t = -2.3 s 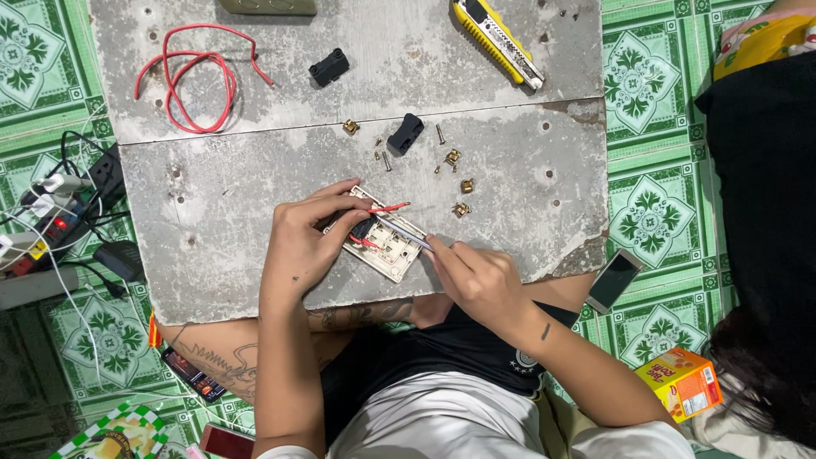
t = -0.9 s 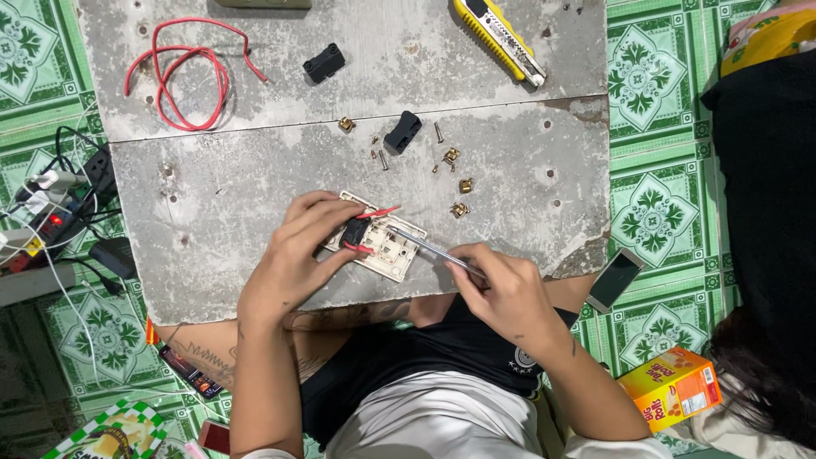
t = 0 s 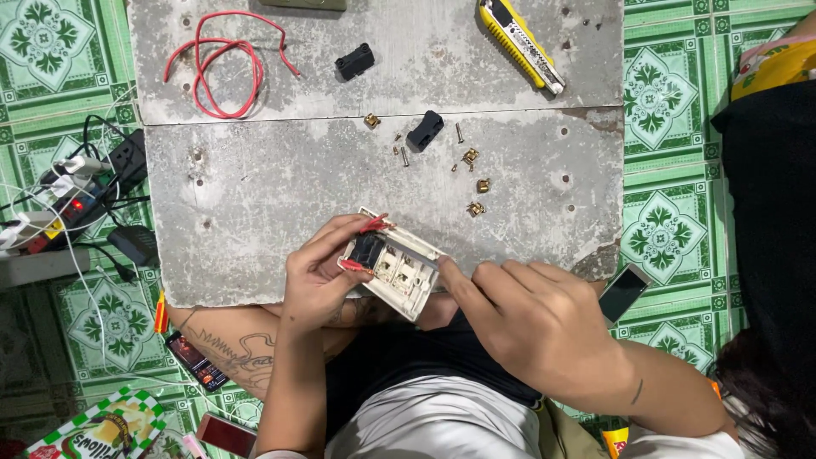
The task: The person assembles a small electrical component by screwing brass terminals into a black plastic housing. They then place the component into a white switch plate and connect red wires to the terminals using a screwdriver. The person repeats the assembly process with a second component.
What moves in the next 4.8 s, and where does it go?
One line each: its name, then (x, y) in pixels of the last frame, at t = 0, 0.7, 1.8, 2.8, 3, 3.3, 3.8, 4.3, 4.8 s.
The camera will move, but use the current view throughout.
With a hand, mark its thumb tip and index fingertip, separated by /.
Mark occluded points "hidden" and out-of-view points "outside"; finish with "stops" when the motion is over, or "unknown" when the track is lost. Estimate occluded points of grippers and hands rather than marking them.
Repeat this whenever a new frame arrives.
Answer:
white switch plate with red wires: (395, 268) (399, 246) (399, 233) (396, 235) (395, 234) (396, 234) (396, 230) (397, 229) (380, 219)
metal screwdriver shaft: (414, 251) (414, 238) (416, 226) (420, 218) (422, 217) (421, 216) (421, 213) (421, 203) (456, 203)
left hand: (374, 277)/(369, 226) (383, 256)/(379, 210) (383, 209)/(392, 203) (381, 206)/(385, 203) (381, 204)/(384, 202) (381, 205)/(385, 203) (381, 200)/(385, 200) (385, 201)/(384, 197) (339, 253)/(340, 235)
right hand: (469, 289)/(447, 259) (459, 255)/(444, 246) (446, 248)/(435, 233) (464, 247)/(441, 223) (448, 244)/(445, 238) (449, 241)/(442, 260) (445, 241)/(449, 251) (456, 228)/(465, 233) (504, 249)/(505, 229)

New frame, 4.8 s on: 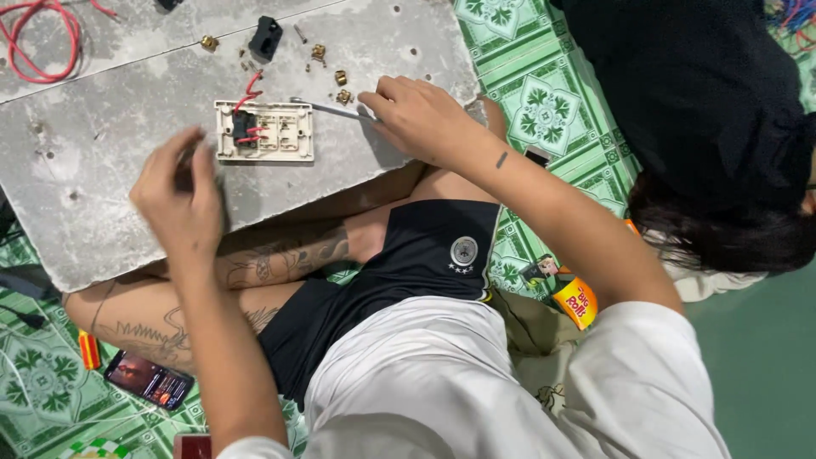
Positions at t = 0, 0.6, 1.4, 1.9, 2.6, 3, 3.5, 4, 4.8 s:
metal screwdriver shaft: (331, 108) (327, 68) (327, 68) (327, 68) (338, 119) (416, 119) (393, 145) (371, 170) (343, 140)
yellow and red screwdriver handle: (89, 349) (89, 349) (89, 349) (89, 349) (73, 397) (249, 244) (268, 219) (284, 226) (402, 183)
left hand: (205, 150)/(197, 128) (168, 225)/(126, 200) (152, 309)/(112, 293) (144, 353)/(119, 351) (81, 396)/(68, 390) (262, 245)/(265, 224) (278, 219)/(286, 199) (294, 224)/(311, 225) (257, 143)/(227, 102)
right hand: (379, 122)/(368, 96) (357, 175)/(375, 126) (368, 157)/(353, 109) (364, 172)/(355, 127) (376, 137)/(356, 121) (358, 156)/(368, 127) (341, 185)/(356, 167) (322, 199)/(322, 213) (388, 184)/(379, 158)

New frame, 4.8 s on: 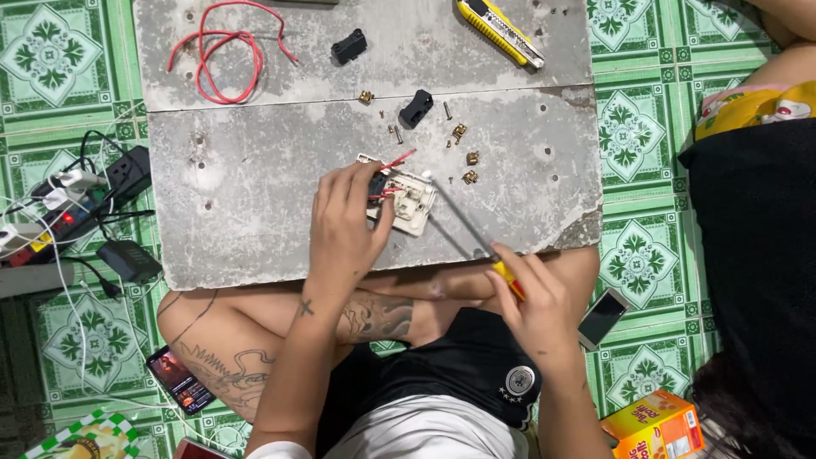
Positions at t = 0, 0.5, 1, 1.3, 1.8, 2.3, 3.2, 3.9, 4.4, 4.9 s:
white switch plate with red wires: (399, 198) (402, 197) (403, 197) (403, 195) (402, 195) (400, 198) (394, 201) (390, 198) (368, 184) (276, 151)
metal screwdriver shaft: (459, 217) (439, 208) (440, 203) (442, 199) (436, 203) (429, 205) (420, 198) (469, 207) (464, 94) (424, 91)
yellow and red screwdriver handle: (509, 280) (484, 266) (481, 262) (483, 267) (485, 264) (475, 269) (492, 250) (532, 255) (518, 155) (508, 168)
left hand: (387, 201)/(379, 161) (378, 211)/(393, 165) (378, 212)/(393, 164) (377, 210)/(394, 163) (375, 211)/(394, 164) (377, 212)/(390, 167) (374, 214)/(384, 171) (365, 209)/(376, 166) (356, 205)/(343, 170) (273, 178)/(222, 136)
right hand: (491, 274)/(492, 249) (469, 271)/(464, 244) (470, 268)/(466, 248) (460, 275)/(458, 246) (474, 275)/(465, 253) (459, 275)/(457, 258) (481, 267)/(479, 240) (528, 267)/(518, 262) (515, 161)/(523, 130) (411, 123)/(406, 97)

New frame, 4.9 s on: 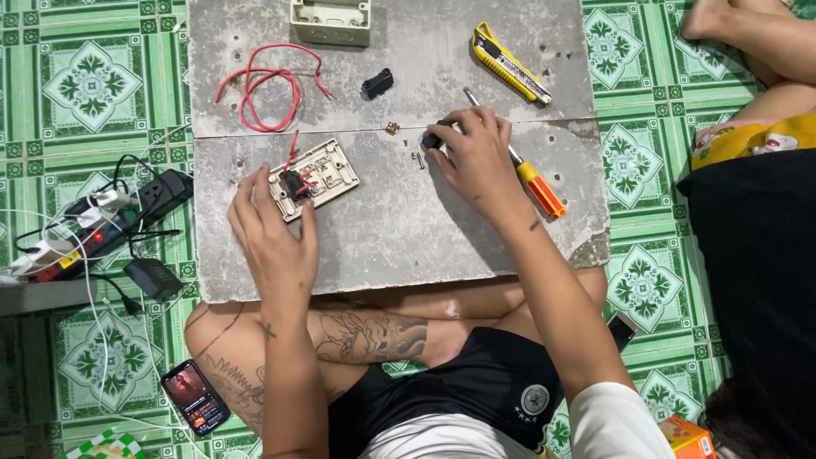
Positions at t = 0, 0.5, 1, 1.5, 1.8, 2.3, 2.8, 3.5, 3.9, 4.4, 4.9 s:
black plastic housing: (432, 139) (370, 224) (379, 217) (413, 242) (422, 246) (421, 254) (423, 244) (426, 247) (428, 245) (427, 254) (429, 258)
brass terminal: (391, 128) (391, 128) (414, 184) (433, 234) (429, 239) (420, 246) hidden hidden hidden hidden hidden
brass terminal: (480, 159) (480, 159) (480, 159) (480, 159) (480, 159) (480, 159) (478, 154) (435, 242) hidden hidden hidden
small screw: (471, 170) (471, 170) (471, 170) (471, 170) (471, 170) (471, 170) (471, 170) (471, 170) (471, 170) (469, 168) (458, 248)
left hand: (307, 203)/(266, 164) (383, 223)/(380, 192) (387, 234)/(384, 192) (422, 259)/(404, 228) (425, 262)/(416, 229) (425, 267)/(421, 229) (423, 255)/(414, 241) (428, 252)/(426, 248) (430, 254)/(422, 246) (430, 260)/(420, 251) (433, 268)/(424, 256)
right hand: (433, 154)/(429, 132) (397, 156)/(398, 143) (406, 188)/(417, 170) (435, 241)/(436, 241) (439, 242)/(437, 240) (429, 255)/(426, 253) (485, 161)/(472, 150) (445, 246)/(439, 246) (474, 213)/(468, 217) (470, 168)/(472, 168) (463, 251)/(458, 252)

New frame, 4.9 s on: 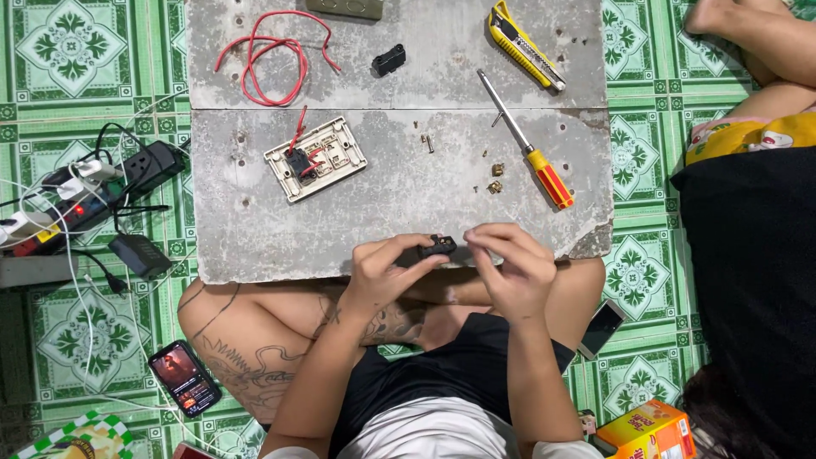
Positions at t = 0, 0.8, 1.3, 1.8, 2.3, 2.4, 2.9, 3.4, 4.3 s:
metal screwdriver shaft: (504, 110) (504, 110) (514, 114) (547, 256) (481, 262) (478, 261) (479, 259) (459, 258) (423, 244)
yellow and red screwdriver handle: (551, 179) (551, 179) (555, 175) (719, 276) (623, 297) (617, 296) (615, 287) (568, 291) (488, 264)
small screw: (465, 237) (444, 238) hidden hidden hidden hidden hidden hidden hidden
left hand: (439, 257)/(430, 245) (444, 257)/(439, 239) (442, 250)/(439, 231) (440, 254)/(438, 229) (436, 257)/(440, 231) (439, 258)/(442, 232) stops
right hand: (470, 240)/(467, 241) (458, 247)/(458, 244) (549, 177)/(558, 165) (725, 280)/(728, 257) (650, 322)/(624, 276) (643, 320)/(619, 275) (648, 307)/(617, 267) (553, 328)/(608, 274) (543, 300)/(529, 275)

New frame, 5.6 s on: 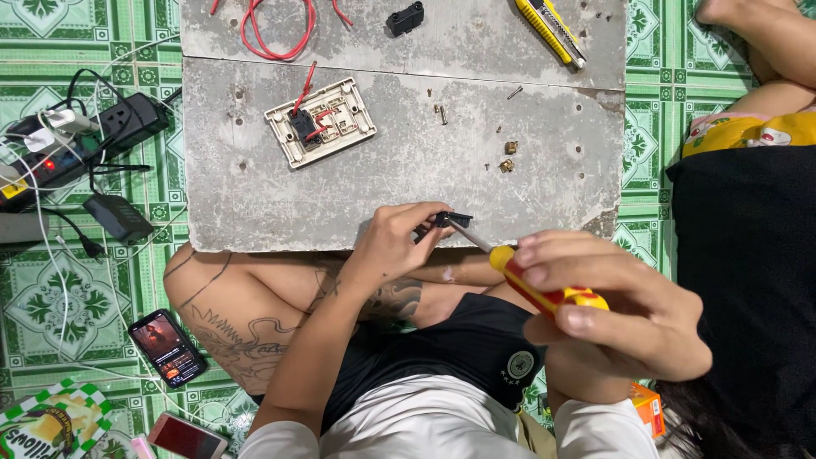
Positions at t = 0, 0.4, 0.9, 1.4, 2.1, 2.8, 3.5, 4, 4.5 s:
metal screwdriver shaft: (469, 236) (472, 229) (470, 221) (460, 232) (462, 232) (531, 104) (484, 54) stops
yellow and red screwdriver handle: (546, 284) (563, 273) (556, 283) (547, 318) (556, 294) (612, 154) (568, 137) stops
black plastic housing: (450, 221) (453, 212) (451, 204) (449, 203) (449, 204) (440, 209) (417, 199) (403, 190) (406, 192)
small screw: (428, 92) (428, 92) (428, 92) (428, 92) (428, 92) (428, 92) (428, 92) (429, 89) (424, 189)
left hand: (446, 232)/(449, 210) (447, 225)/(447, 197) (441, 224)/(439, 201) (441, 226)/(436, 203) (440, 225)/(436, 201) (446, 221)/(430, 214) (424, 206)/(402, 190) (410, 195)/(386, 182) (408, 200)/(387, 182)
right hand: (536, 338)/(556, 319) (561, 312)/(587, 298) (575, 326)/(547, 268) (535, 360)/(573, 356) (596, 382)/(606, 308) (618, 149)/(647, 161) (481, 124)/(494, 115) (433, 95)/(437, 95) (431, 197)/(426, 194)

